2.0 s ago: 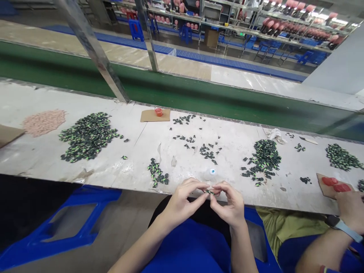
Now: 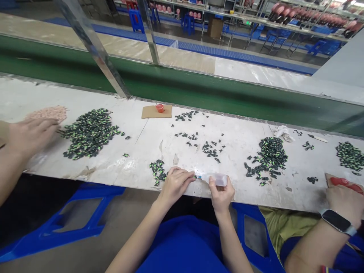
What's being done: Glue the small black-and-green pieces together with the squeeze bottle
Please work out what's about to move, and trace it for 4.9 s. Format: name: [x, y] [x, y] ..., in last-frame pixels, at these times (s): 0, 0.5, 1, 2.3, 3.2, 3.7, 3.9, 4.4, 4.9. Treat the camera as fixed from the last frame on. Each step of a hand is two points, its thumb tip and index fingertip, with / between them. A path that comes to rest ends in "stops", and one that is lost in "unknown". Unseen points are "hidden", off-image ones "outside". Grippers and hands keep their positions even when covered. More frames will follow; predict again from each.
clear squeeze bottle with blue tip: [216, 180] [216, 179] [216, 179] [208, 165] stops
small black-and-green piece: [196, 177] [195, 177] [195, 177] [192, 179] [202, 179] [202, 183] [202, 183] [201, 185] [226, 174]
small black piece: hidden hidden hidden [217, 160] [204, 178] hidden hidden hidden hidden
left hand: [195, 177]/[196, 176] [195, 177]/[196, 176] [195, 176]/[195, 176] [190, 179]/[193, 178] [198, 180]/[204, 177] [198, 183]/[205, 182] [200, 185]/[205, 183] [199, 187]/[202, 184] [178, 171]/[182, 162]
right hand: [210, 177]/[214, 183] [211, 176]/[214, 183] [211, 176]/[214, 184] [219, 163]/[219, 161] [205, 181]/[203, 178] [204, 184]/[203, 186] [204, 185]/[204, 184] [201, 188]/[205, 180] [228, 177]/[229, 172]

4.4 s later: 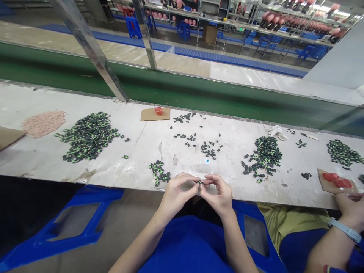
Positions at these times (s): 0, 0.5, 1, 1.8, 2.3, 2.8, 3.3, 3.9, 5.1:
clear squeeze bottle with blue tip: [206, 162] [206, 162] [206, 164] [212, 173] [209, 173] [209, 173] [213, 173] [225, 165] [226, 165]
small black-and-green piece: [200, 183] [224, 172] hidden hidden hidden hidden hidden hidden hidden
small black-and-green piece: hidden hidden [163, 160] [189, 174] [190, 173] [190, 173] [190, 173] [189, 173] [192, 175]
left hand: [198, 185]/[201, 182] [178, 170]/[182, 161] [159, 161]/[164, 162] [188, 175]/[190, 173] [187, 173]/[189, 172] [187, 174]/[189, 172] [187, 173]/[189, 172] [184, 142]/[186, 143] [190, 173]/[193, 173]
right hand: [201, 185]/[204, 178] [226, 174]/[227, 170] [200, 173]/[207, 162] [210, 171]/[211, 175] [206, 170]/[208, 177] [207, 170]/[207, 178] [212, 169]/[212, 175] [219, 166]/[236, 160] [195, 173]/[194, 174]

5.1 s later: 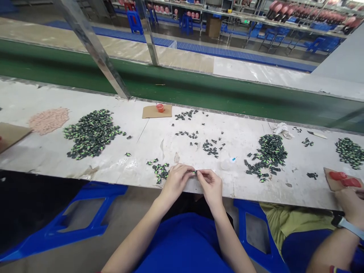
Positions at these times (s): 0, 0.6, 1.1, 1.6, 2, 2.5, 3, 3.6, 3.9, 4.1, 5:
small black-and-green piece: [194, 173] [199, 176] [201, 179] [254, 168] hidden hidden hidden hidden hidden hidden hidden
bunch of small black pieces: [198, 136] [198, 136] [198, 136] [198, 136] [200, 136] [201, 136] [198, 145] [198, 148] [198, 148] [204, 148] [209, 154]
left hand: [192, 171]/[195, 172] [197, 178]/[199, 176] [198, 181]/[201, 179] [197, 134]/[197, 126] [191, 124]/[193, 115] [198, 123]/[202, 117] [192, 138]/[200, 136] [198, 121]/[206, 114] [200, 127]/[209, 122] [197, 141]/[207, 137] [210, 164]/[217, 151]
right hand: [197, 172]/[196, 172] [200, 178]/[201, 174] [201, 183]/[202, 175] [254, 171]/[255, 170] [223, 128]/[224, 116] [201, 129]/[200, 117] [200, 144]/[192, 135] [208, 119]/[205, 116] [209, 124]/[206, 124] [207, 138]/[205, 139] [224, 171]/[230, 159]

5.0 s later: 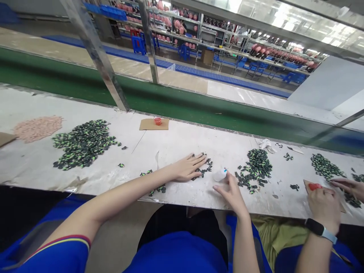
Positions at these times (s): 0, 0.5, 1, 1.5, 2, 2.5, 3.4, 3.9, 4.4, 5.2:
clear squeeze bottle with blue tip: [220, 175] [218, 176] [228, 179] [205, 187] [201, 185] [199, 186] [204, 184] [222, 171] stops
bunch of small black pieces: [202, 165] [192, 166] stops
small black-and-green piece: hidden hidden [164, 175] [181, 186] [181, 186] [181, 186] [181, 187] [176, 181] stops
left hand: [202, 175]/[209, 163] [162, 161]/[163, 160] [163, 174]/[166, 177] [179, 185]/[183, 184] [180, 183]/[181, 184] [178, 184]/[180, 184] [178, 185]/[180, 184] [165, 173]/[169, 174] [169, 176]/[172, 176] [175, 180]/[177, 180]
right hand: [216, 182]/[221, 170] [212, 180]/[216, 177] [228, 179]/[223, 180] [201, 186]/[202, 187] [197, 183]/[197, 188] [198, 182]/[202, 196] [203, 183]/[203, 189] [216, 171]/[229, 170] [204, 180]/[204, 179] [189, 178]/[188, 177]

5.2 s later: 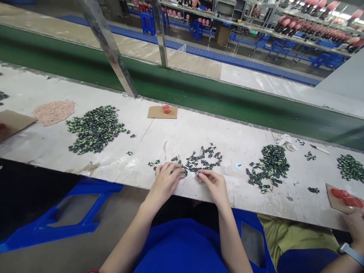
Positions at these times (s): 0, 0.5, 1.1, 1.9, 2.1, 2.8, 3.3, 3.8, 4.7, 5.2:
clear squeeze bottle with blue tip: [232, 168] [232, 168] [232, 168] [232, 168] [232, 168] [236, 171] [223, 180] [211, 180] [211, 178] [230, 172]
small black-and-green piece: [185, 174] [189, 174] [199, 180] [202, 182] [219, 184] hidden hidden hidden hidden hidden
small black-and-green piece: hidden hidden hidden hidden hidden [174, 169] [190, 179] stops
left hand: [183, 173]/[185, 173] [186, 174]/[190, 173] [195, 180]/[200, 179] [201, 184]/[201, 174] [188, 171]/[187, 164] [173, 170]/[176, 170] [187, 180]/[191, 179] [188, 179]/[190, 178] [188, 179]/[189, 180] [185, 177]/[187, 176]
right hand: [198, 173]/[197, 171] [196, 177]/[194, 176] [200, 180]/[200, 179] [204, 186]/[204, 180] [224, 186]/[222, 184] [226, 171]/[231, 168] [219, 179]/[220, 179] [207, 177]/[209, 183] [208, 175]/[208, 181] [228, 173]/[234, 173]

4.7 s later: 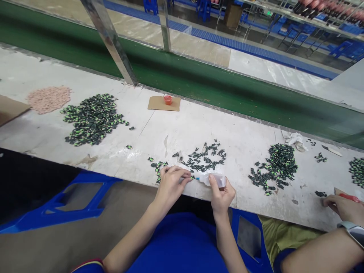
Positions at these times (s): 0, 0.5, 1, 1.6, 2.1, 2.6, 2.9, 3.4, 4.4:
clear squeeze bottle with blue tip: [214, 180] [236, 174] [237, 169] stops
small black-and-green piece: [192, 177] [192, 177] [192, 178] [193, 178] [198, 176] [201, 177] [204, 176] [206, 177] [206, 188]
left hand: [190, 177]/[191, 178] [187, 175]/[188, 175] [180, 162]/[183, 165] [191, 176]/[195, 174] [192, 176]/[197, 176] [198, 179]/[201, 178] [202, 181]/[203, 177] [202, 181]/[206, 179] [197, 185]/[209, 191]
right hand: [211, 175]/[210, 181] [232, 174]/[238, 174] [231, 172]/[250, 171] [203, 180]/[202, 178] [203, 178]/[201, 176] [204, 179]/[203, 177] [206, 180]/[204, 179] [208, 183]/[206, 182] [206, 190]/[211, 189]

